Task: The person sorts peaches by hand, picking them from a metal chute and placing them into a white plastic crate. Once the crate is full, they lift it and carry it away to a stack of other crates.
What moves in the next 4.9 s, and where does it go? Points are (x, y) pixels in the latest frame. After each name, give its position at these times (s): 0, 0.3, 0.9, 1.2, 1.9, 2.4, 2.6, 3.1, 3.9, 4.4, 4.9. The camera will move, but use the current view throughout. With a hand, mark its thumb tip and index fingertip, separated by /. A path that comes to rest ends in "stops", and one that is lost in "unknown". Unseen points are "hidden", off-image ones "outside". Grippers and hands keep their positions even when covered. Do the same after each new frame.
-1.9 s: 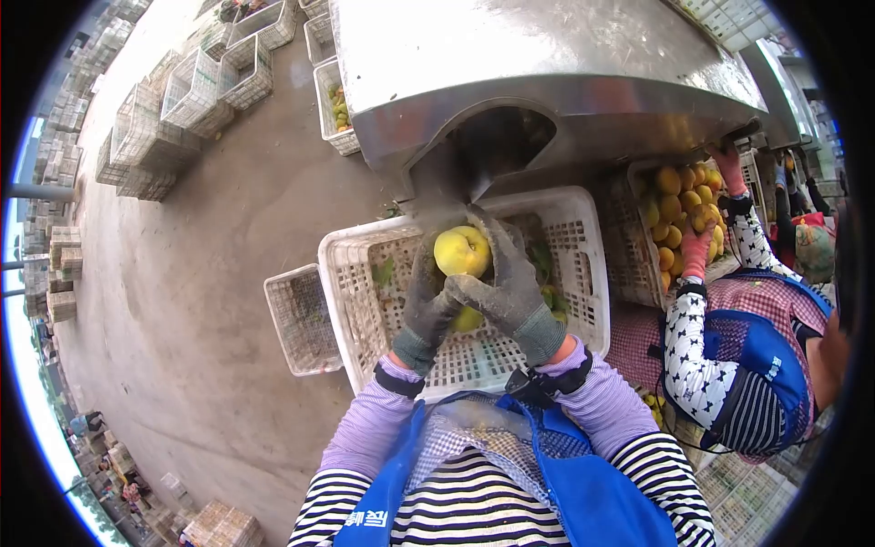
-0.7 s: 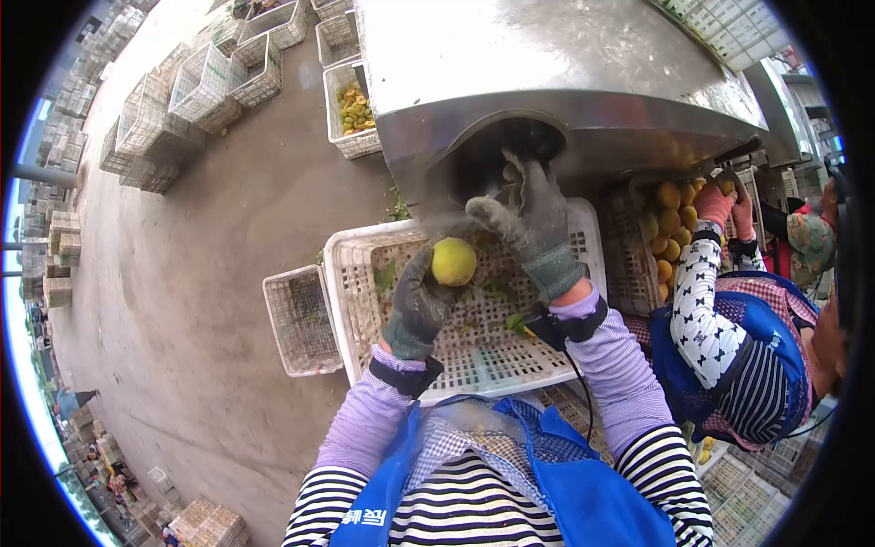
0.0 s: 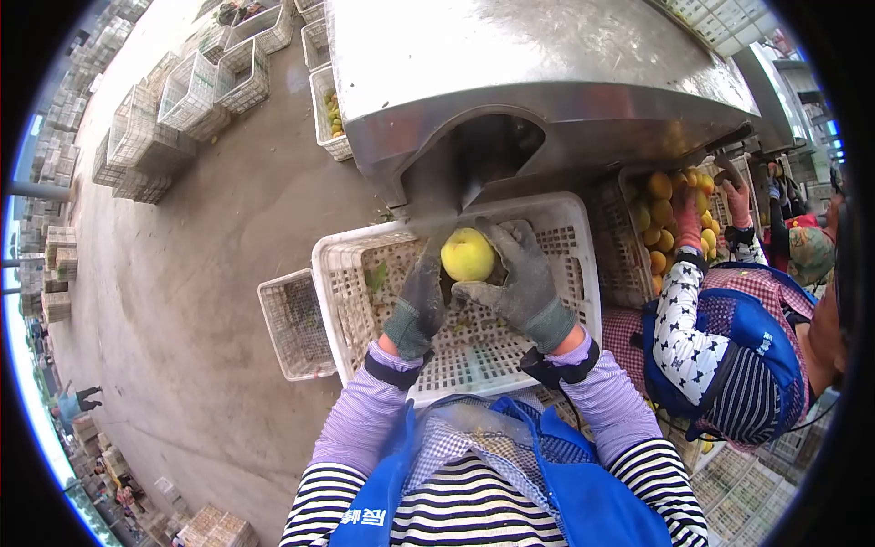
yellow-green peach: (468, 254) (441, 186) hidden hidden hidden hidden hidden hidden hidden hidden hidden
yellow-green peach: hidden hidden hidden hidden (459, 311) (460, 279) (455, 204) hidden hidden hidden hidden
large yellow peach: hidden hidden hidden hidden (420, 309) (416, 294) (402, 277) (410, 282) (462, 215) hidden hidden
small red-yellow peach: hidden (429, 293) hidden hidden (427, 347) (427, 336) (414, 320) (409, 327) (429, 304) (413, 278) (439, 254)
left hand: (464, 269)/(453, 234) (394, 266)/(413, 268) (468, 308)/(466, 296) (526, 336)/(521, 316) (402, 324)/(433, 297) (399, 323)/(431, 283) (406, 312)/(414, 268) (396, 303)/(406, 265) (415, 264)/(442, 246) (399, 260)/(414, 246) (418, 253)/(442, 228)
right hand: (460, 286)/(481, 221) (433, 203)/(459, 163) (540, 320)/(543, 320) (530, 321)/(532, 316) (472, 332)/(463, 283) (453, 305)/(476, 245) (449, 232)/(476, 185) (435, 168)/(453, 142) (450, 243)/(483, 192) (438, 177)/(466, 137) (433, 271)/(462, 232)

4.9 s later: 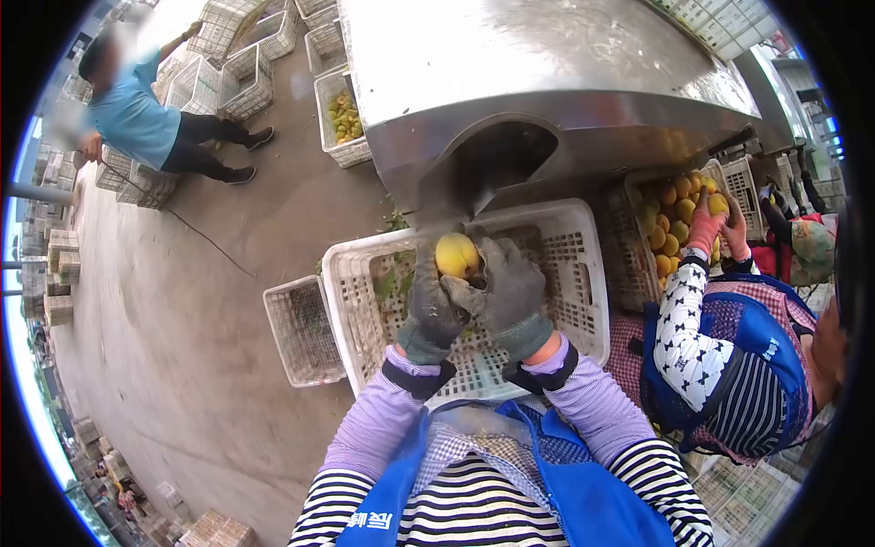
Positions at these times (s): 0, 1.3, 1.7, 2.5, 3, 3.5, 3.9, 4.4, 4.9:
small yellow peach: hidden (508, 279) (486, 304) (474, 178) hidden hidden hidden hidden hidden
white plastic crate with leaves: (465, 304) (465, 304) (465, 304) (465, 304) (452, 315) (271, 391) (282, 334) (313, 332) (313, 332)
left hand: (438, 253)/(459, 229) (464, 305)/(470, 302) (503, 316)/(474, 278) (416, 267)/(392, 244) (343, 362)/(337, 357) (258, 473)/(255, 471) (282, 391)/(285, 391) (425, 343)/(415, 339) (395, 329)/(406, 334)
right hand: (452, 269)/(479, 232) (507, 294)/(513, 271) (492, 324)/(497, 276) (469, 192)/(497, 165) (478, 157)/(498, 147) (527, 329)/(527, 325) (523, 354)/(527, 350) (517, 338)/(515, 341) (505, 340)/(513, 343)

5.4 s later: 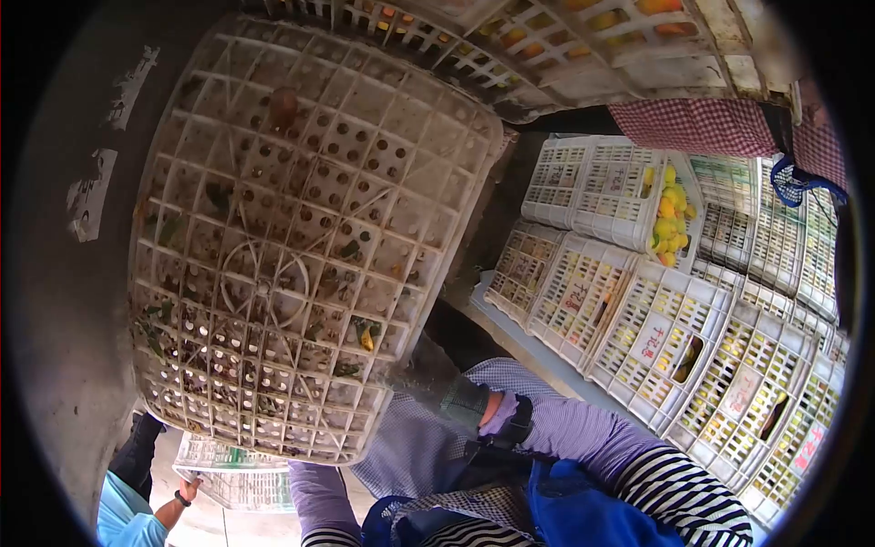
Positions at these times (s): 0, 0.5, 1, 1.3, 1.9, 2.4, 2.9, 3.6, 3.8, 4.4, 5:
dirty overturned plastic crate: (301, 246) (291, 248) (286, 271) stops
white crate full of peaches: hidden hidden (782, 419) (782, 419) (789, 414) (800, 415) (796, 409) (806, 388) (805, 390) (792, 356) (791, 376)
orange-red peach: hidden hidden hidden (821, 391) (821, 391) hidden hidden hidden hidden (832, 301) hidden
yellow peach with blush: hidden hidden hidden (792, 459) (792, 459) hidden hidden hidden hidden (799, 429) hidden
left hand: (246, 398)/(266, 380) (249, 415)/(268, 396) (306, 485)/(287, 472) (690, 508)/(701, 487) unknown
right hand: (378, 371)/(375, 341) (377, 359)/(366, 337) (643, 484)/(637, 462) unknown

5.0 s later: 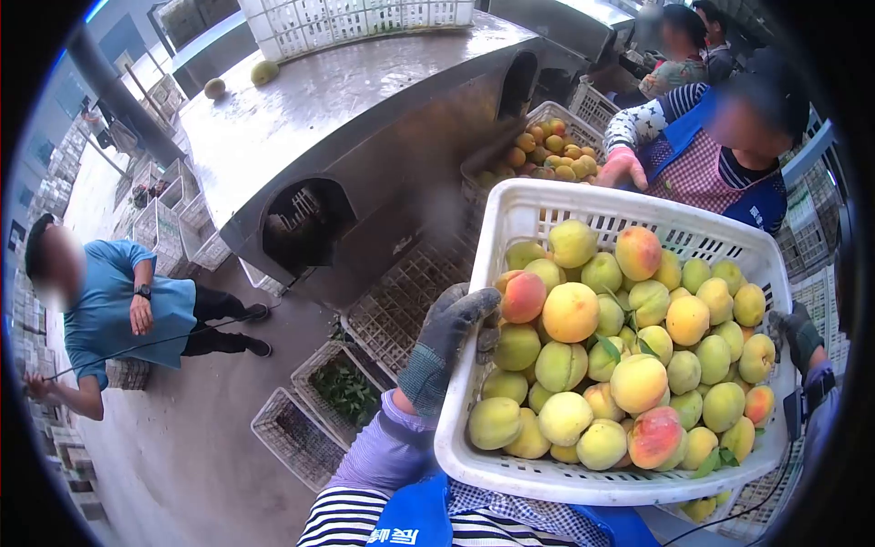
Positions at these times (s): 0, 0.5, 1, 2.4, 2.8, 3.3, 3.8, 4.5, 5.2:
white crate full of peaches: (622, 342) (445, 363) (425, 355) (420, 335) (420, 324) stops
orange-red peach: (637, 253) (386, 308) (381, 327) (360, 298) (370, 342) (369, 338) hidden hidden hidden
orange-yellow peach: (570, 312) (367, 395) (376, 386) (353, 357) (353, 357) (353, 357) (353, 357) (365, 372) (355, 363)
yellow peach with blush: (638, 383) (443, 402) (416, 380) (411, 361) (411, 361) (411, 361) (411, 361) (392, 338) (351, 305)
left hand: (490, 296)/(497, 306) (306, 436)/(316, 436) (337, 412)/(334, 410) (315, 382)/(303, 386) (363, 337)/(327, 312) (342, 342)/(324, 321) (297, 359)/(290, 349) (358, 345)/(359, 325) (315, 325)/(318, 305)
right hand: (774, 318)/(775, 309) (539, 247)/(542, 238) (470, 255)/(481, 246) (346, 307)/(351, 273) (358, 316)/(353, 312) (347, 355)/(343, 291) (275, 268)/(282, 232) (397, 353)/(372, 310) (338, 333)/(338, 268)

